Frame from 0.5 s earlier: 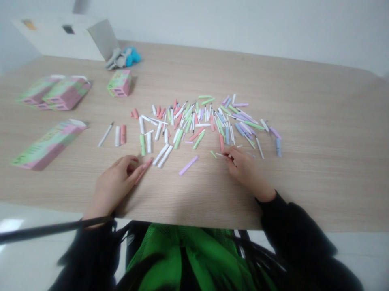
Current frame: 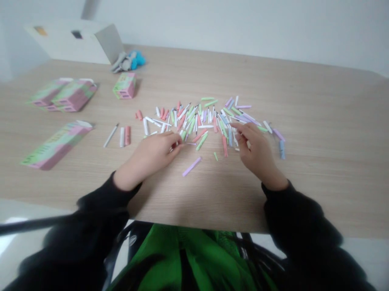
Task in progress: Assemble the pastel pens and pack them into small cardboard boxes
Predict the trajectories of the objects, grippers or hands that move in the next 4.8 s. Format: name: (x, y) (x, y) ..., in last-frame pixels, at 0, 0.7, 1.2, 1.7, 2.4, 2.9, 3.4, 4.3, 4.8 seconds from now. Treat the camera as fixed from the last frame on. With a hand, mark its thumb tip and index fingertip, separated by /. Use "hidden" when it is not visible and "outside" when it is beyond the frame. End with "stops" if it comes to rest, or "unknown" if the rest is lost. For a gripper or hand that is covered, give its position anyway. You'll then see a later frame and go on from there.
small white pen plunger: (215, 151) (199, 141) (203, 141) (208, 145) (211, 151) (213, 151) (211, 153) (207, 159) (222, 150)
left hand: (182, 147)/(180, 150) (201, 139)/(198, 147) (202, 145)/(199, 154) (207, 147)/(204, 154) (211, 152)/(207, 158) (212, 153)/(209, 159) (214, 154)/(210, 159) (214, 149)/(205, 163) (194, 129)/(194, 149)
right hand: (237, 137)/(228, 129) (219, 145)/(223, 145) (245, 149)/(241, 149) (228, 146)/(227, 142) (224, 142)/(224, 144) (218, 151)/(218, 150) (213, 155)/(214, 154) (204, 163)/(200, 169) (217, 154)/(216, 159)

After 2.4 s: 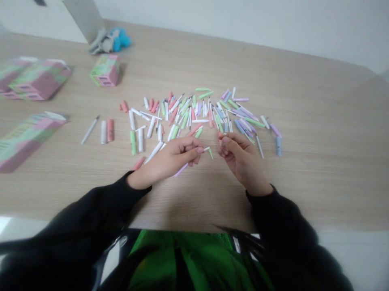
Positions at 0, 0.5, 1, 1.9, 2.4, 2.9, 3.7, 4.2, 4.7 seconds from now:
small white pen plunger: (206, 150) (207, 150) (205, 152) (201, 159) (218, 149) (229, 145) (299, 155) hidden hidden
left hand: (206, 150)/(201, 157) (207, 151)/(203, 158) (209, 153)/(204, 158) (209, 148)/(199, 162) (186, 124)/(186, 147) (176, 121)/(172, 144) (246, 99)/(236, 107) (174, 78)/(173, 86) (116, 122)/(111, 128)
right hand: (221, 139)/(219, 141) (213, 149)/(213, 148) (208, 155)/(209, 153) (198, 163)/(193, 169) (212, 153)/(211, 158) (227, 150)/(224, 137) (294, 156)/(296, 150) (278, 175)/(274, 169) unknown

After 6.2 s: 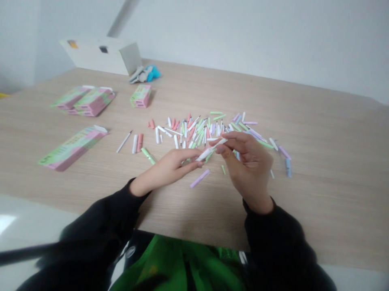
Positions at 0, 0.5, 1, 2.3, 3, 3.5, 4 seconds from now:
short white pen barrel: (205, 154) (197, 149) (180, 142) (184, 143) (186, 146) (194, 156) (193, 154)
left hand: (203, 164)/(205, 165) (199, 158)/(200, 167) (189, 145)/(193, 150) (188, 154)/(188, 156) (189, 157)/(184, 162) (196, 165)/(194, 167) (195, 163)/(191, 168)
right hand: (218, 146)/(220, 137) (213, 150)/(203, 138) (224, 151)/(218, 146) (254, 157)/(250, 155) (247, 164)/(244, 164) (246, 150)/(244, 154) (244, 146)/(244, 145)

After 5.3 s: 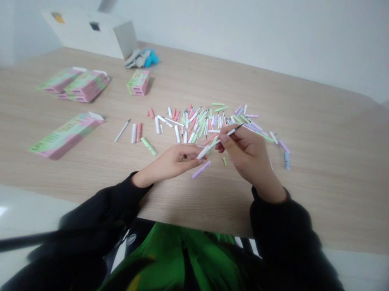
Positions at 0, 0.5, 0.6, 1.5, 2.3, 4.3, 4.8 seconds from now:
white pen refill with dark tip: (229, 134) (211, 144) (211, 143) (205, 149) (205, 152) hidden (171, 117)
left hand: (205, 160)/(208, 162) (204, 153)/(208, 157) (204, 150)/(201, 160) (201, 154)/(189, 168) (200, 155)/(185, 168) unknown
right hand: (219, 134)/(218, 142) (199, 146)/(206, 157) (199, 147)/(202, 157) (254, 143)/(248, 142) (252, 144)/(248, 143) (234, 149)/(228, 148) (187, 148)/(180, 149)

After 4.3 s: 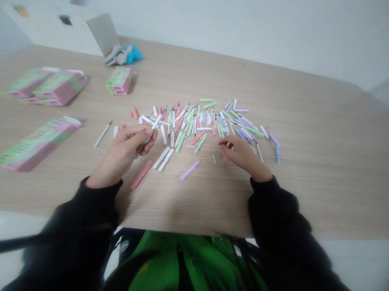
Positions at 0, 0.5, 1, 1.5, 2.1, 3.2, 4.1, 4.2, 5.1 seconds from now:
white pen refill with dark tip: hidden (150, 117) (151, 117) (154, 120) (176, 139) (180, 142) (178, 146) (178, 145) (171, 155)
tapered white pen barrel: (173, 139) (173, 139) (173, 139) (173, 139) (206, 110) (204, 118) (187, 134) (186, 134) (179, 143)
right hand: (224, 146)/(218, 146) (175, 149)/(168, 150) (184, 137)/(179, 140) (181, 137)/(174, 138) (204, 110)/(205, 103) (203, 122)/(203, 117) (187, 136)/(186, 132) (185, 138)/(185, 134) (173, 149)/(176, 143)

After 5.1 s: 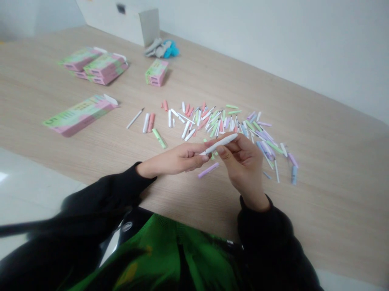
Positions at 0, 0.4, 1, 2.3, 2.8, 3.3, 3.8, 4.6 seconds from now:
white pen refill with dark tip: (205, 152) (207, 151) (210, 151) (217, 146) stops
tapered white pen barrel: (222, 143) (222, 142) (230, 138) (243, 133) (246, 134) (277, 140) (251, 146) (237, 146)
left hand: (210, 157)/(201, 167) (210, 153)/(210, 163) (211, 154)/(212, 161) (210, 152)/(194, 163) (210, 152)/(199, 163) (212, 154)/(202, 166) (212, 155)/(205, 166) (216, 151)/(211, 160)
right hand: (214, 147)/(215, 143) (214, 147)/(212, 145) (228, 140)/(225, 138) (247, 131)/(244, 131) (249, 134)/(248, 132) (267, 138)/(268, 139) (233, 140)/(233, 143) (227, 139)/(222, 143)

